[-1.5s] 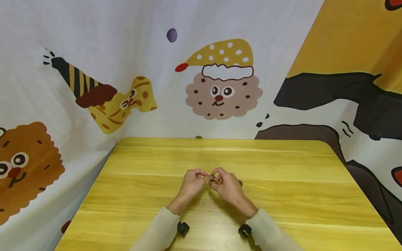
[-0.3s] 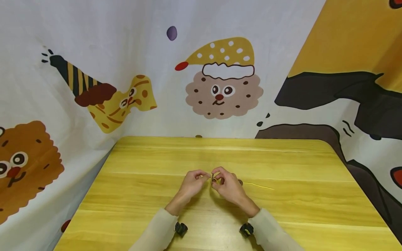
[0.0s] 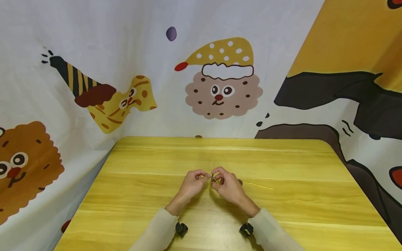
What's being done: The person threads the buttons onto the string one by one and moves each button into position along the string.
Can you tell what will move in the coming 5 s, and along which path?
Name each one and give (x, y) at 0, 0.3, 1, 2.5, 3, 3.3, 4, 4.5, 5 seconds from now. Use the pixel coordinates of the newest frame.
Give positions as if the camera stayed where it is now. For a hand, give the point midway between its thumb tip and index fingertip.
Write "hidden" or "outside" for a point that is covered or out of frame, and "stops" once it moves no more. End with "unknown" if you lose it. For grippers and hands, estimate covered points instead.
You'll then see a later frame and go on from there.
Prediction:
yellow string: (245, 183) (245, 183) (245, 183) (213, 178) (214, 178) stops
brown button: (212, 178) (212, 178) (214, 178) (219, 179) (221, 180) (222, 180) stops
right hand: (212, 180) (212, 181) (214, 182) (219, 181) (221, 183) (222, 183) stops

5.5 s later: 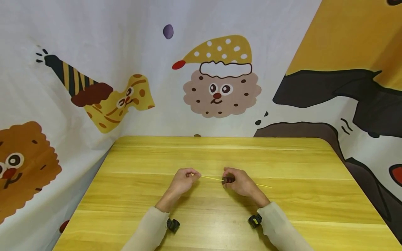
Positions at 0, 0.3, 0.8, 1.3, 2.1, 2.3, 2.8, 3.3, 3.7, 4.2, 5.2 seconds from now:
yellow string: (215, 178) (215, 178) (215, 179) (215, 180) (246, 183) (246, 182) (248, 183) stops
left hand: (201, 176) (201, 176) (202, 177) (203, 177) (206, 176) (205, 175) (201, 174) (189, 177) (189, 181) (189, 183) (192, 180)
right hand: (225, 184) (225, 184) (225, 184) (221, 181) (209, 179) (209, 178) (212, 176) (213, 175) (214, 176) stops

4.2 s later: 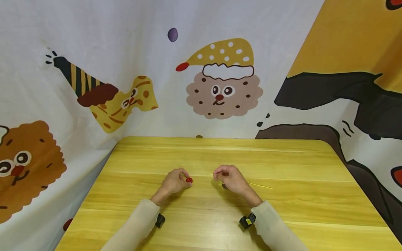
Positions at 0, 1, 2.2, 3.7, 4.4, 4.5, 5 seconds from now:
red button: (189, 180) (192, 178) (195, 175) (205, 177) (207, 178) stops
left hand: (191, 183) (194, 180) (196, 175) (206, 178) (209, 179) stops

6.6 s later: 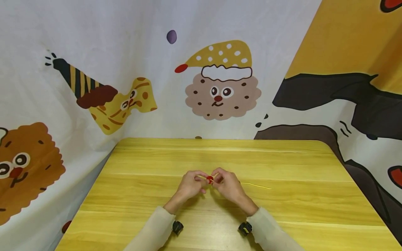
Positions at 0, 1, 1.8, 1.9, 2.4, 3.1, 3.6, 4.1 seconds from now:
yellow string: (244, 183) (244, 183) (243, 183) (243, 183) (244, 183) (209, 179) (211, 180) (211, 182)
red button: (210, 179) (211, 178) (210, 179) (211, 179) (213, 179) (215, 180) (217, 182) (218, 184)
left hand: (210, 181) (210, 178) (210, 180) (209, 180) (207, 179) (202, 180) (201, 180) (198, 182)

